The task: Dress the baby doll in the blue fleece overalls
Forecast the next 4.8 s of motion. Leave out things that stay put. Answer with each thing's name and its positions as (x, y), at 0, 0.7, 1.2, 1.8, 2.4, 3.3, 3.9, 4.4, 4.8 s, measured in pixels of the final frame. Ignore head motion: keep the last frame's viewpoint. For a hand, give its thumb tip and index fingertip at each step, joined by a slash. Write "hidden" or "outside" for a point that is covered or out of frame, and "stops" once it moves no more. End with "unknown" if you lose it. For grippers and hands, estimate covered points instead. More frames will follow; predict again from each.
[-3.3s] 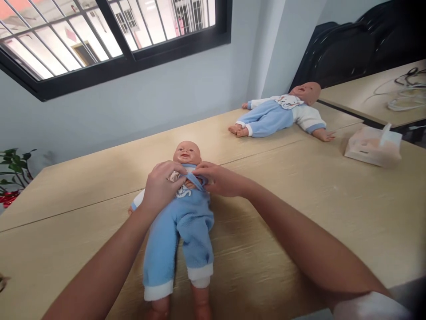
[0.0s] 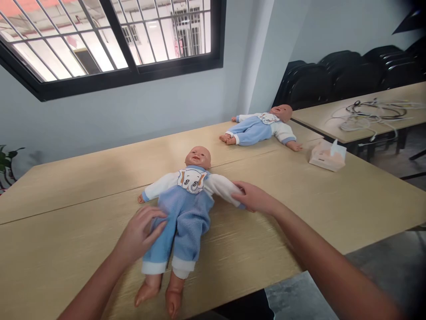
baby doll in blue fleece overalls: (184, 208) (194, 199) (195, 198) (194, 200) (194, 203) (194, 206) (198, 204) stops
left hand: (163, 221)/(166, 218) (180, 260)/(171, 237) (176, 275)/(180, 273) (217, 281)/(222, 267) (212, 279)/(217, 269) (196, 259)/(196, 250) (164, 194)/(167, 188) (171, 204)/(175, 200) (149, 201)/(147, 194)
right hand: (233, 194)/(229, 187) (214, 277)/(207, 273) (187, 279)/(183, 271) (224, 242)/(222, 239) (219, 267)/(207, 259) (221, 200)/(216, 199) (225, 186)/(228, 178) (212, 197)/(214, 183) (153, 200)/(155, 199)

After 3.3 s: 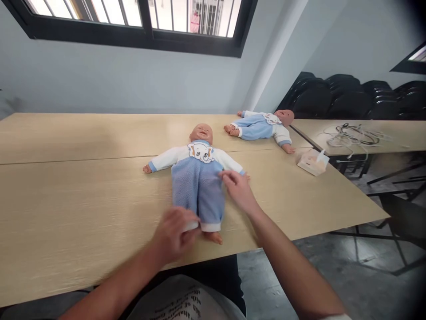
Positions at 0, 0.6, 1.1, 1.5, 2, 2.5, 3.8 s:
left hand: (195, 220)/(196, 213) (169, 165)/(171, 160) (174, 174)/(176, 173) (150, 170)/(148, 164) (149, 169)/(148, 164) (148, 171)/(148, 166) (180, 165)/(186, 166)
right hand: (223, 177)/(217, 176) (226, 168)/(229, 162) (214, 175)/(216, 164) (158, 168)/(158, 167) (147, 166)/(148, 168) (230, 168)/(233, 167) (215, 168)/(208, 167)

